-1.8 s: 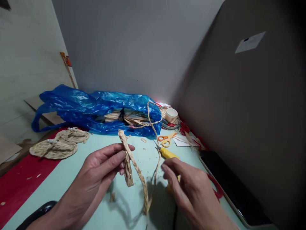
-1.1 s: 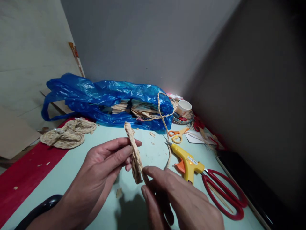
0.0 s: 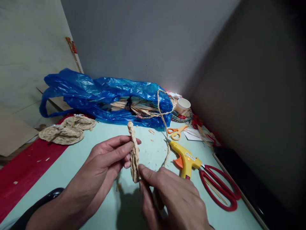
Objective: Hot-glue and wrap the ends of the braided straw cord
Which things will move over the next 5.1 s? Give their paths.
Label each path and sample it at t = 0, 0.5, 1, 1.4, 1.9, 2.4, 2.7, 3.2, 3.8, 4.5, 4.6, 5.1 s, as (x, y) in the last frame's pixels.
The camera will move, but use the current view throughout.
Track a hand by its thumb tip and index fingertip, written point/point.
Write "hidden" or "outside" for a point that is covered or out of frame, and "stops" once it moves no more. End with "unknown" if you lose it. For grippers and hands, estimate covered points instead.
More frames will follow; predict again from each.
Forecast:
braided straw cord: (135, 154) (136, 153) (134, 151) (145, 152) (155, 158) (156, 165) (156, 172) (155, 177) (156, 171) (158, 172) (157, 175) (154, 177)
left hand: (139, 144)/(136, 136) (134, 140)/(137, 140) (128, 143)/(130, 140) (137, 140)/(143, 139) (119, 128)/(120, 127) (135, 138)/(136, 140) (146, 152)/(143, 164) (152, 177)/(142, 194) (144, 162)/(148, 171) (130, 140)/(127, 135) (138, 146)/(137, 145) (161, 182)/(154, 194)
right hand: (145, 181)/(138, 171) (154, 181)/(142, 163) (139, 177)/(138, 161) (158, 167)/(155, 159) (171, 168)/(168, 160) (172, 169)/(169, 162) (172, 174)/(167, 169) (167, 179)/(162, 174) (171, 174)/(167, 170) (174, 176)/(167, 166) (171, 178)/(165, 169) (163, 185)/(154, 174)

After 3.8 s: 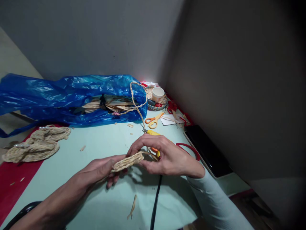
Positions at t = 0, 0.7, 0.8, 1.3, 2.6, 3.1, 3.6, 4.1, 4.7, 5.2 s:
braided straw cord: (127, 163) (125, 164) (124, 166) (125, 168) (115, 161) (115, 161) (116, 156) (118, 177) (117, 176) (113, 172)
left hand: (115, 158)/(124, 163) (101, 143)/(98, 138) (109, 146)/(111, 144) (129, 171)/(127, 180) (113, 164)/(121, 166) (116, 162)/(125, 158) (120, 157)/(122, 164) (110, 144)/(123, 149) (125, 161)/(126, 160) (115, 169)/(112, 162)
right hand: (138, 162)/(133, 160) (139, 163)/(132, 157) (137, 165)/(130, 160) (131, 172)/(124, 166) (139, 154)/(126, 156) (140, 150)/(127, 151) (128, 154)/(120, 148) (132, 168)/(129, 161) (123, 163)/(120, 143) (111, 191)/(116, 182)

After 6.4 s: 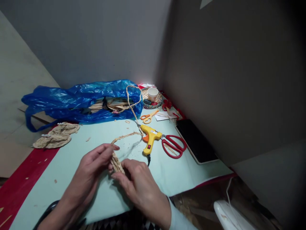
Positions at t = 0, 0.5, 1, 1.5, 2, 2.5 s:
braided straw cord: (116, 163) (116, 152) (105, 152) (101, 152) (102, 161) (96, 157)
left hand: (117, 146)/(119, 148) (79, 147)/(72, 143) (95, 155)/(92, 151) (99, 163)/(97, 168) (76, 153)/(78, 161) (67, 161)/(62, 182)
right hand: (113, 173)/(117, 179) (115, 161)/(117, 167) (93, 160)/(104, 166) (89, 160)/(105, 161) (88, 166)/(90, 167) (83, 165)/(97, 175)

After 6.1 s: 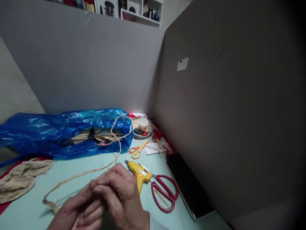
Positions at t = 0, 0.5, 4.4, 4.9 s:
thin pale stick: (161, 197) (161, 197) (161, 197) (156, 203)
left hand: (98, 186)/(95, 197) (102, 184)/(103, 194) unknown
right hand: (93, 186)/(88, 192) (103, 182)/(101, 201) (167, 203)/(164, 207) (162, 212)/(161, 213)

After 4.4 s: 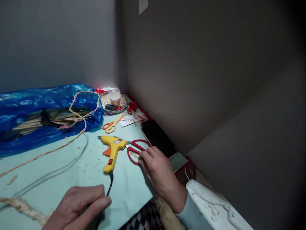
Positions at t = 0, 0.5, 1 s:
thin pale stick: (136, 155) (132, 162) hidden
right hand: (141, 159)/(139, 163) (137, 167)/(136, 167) (139, 158)/(135, 162)

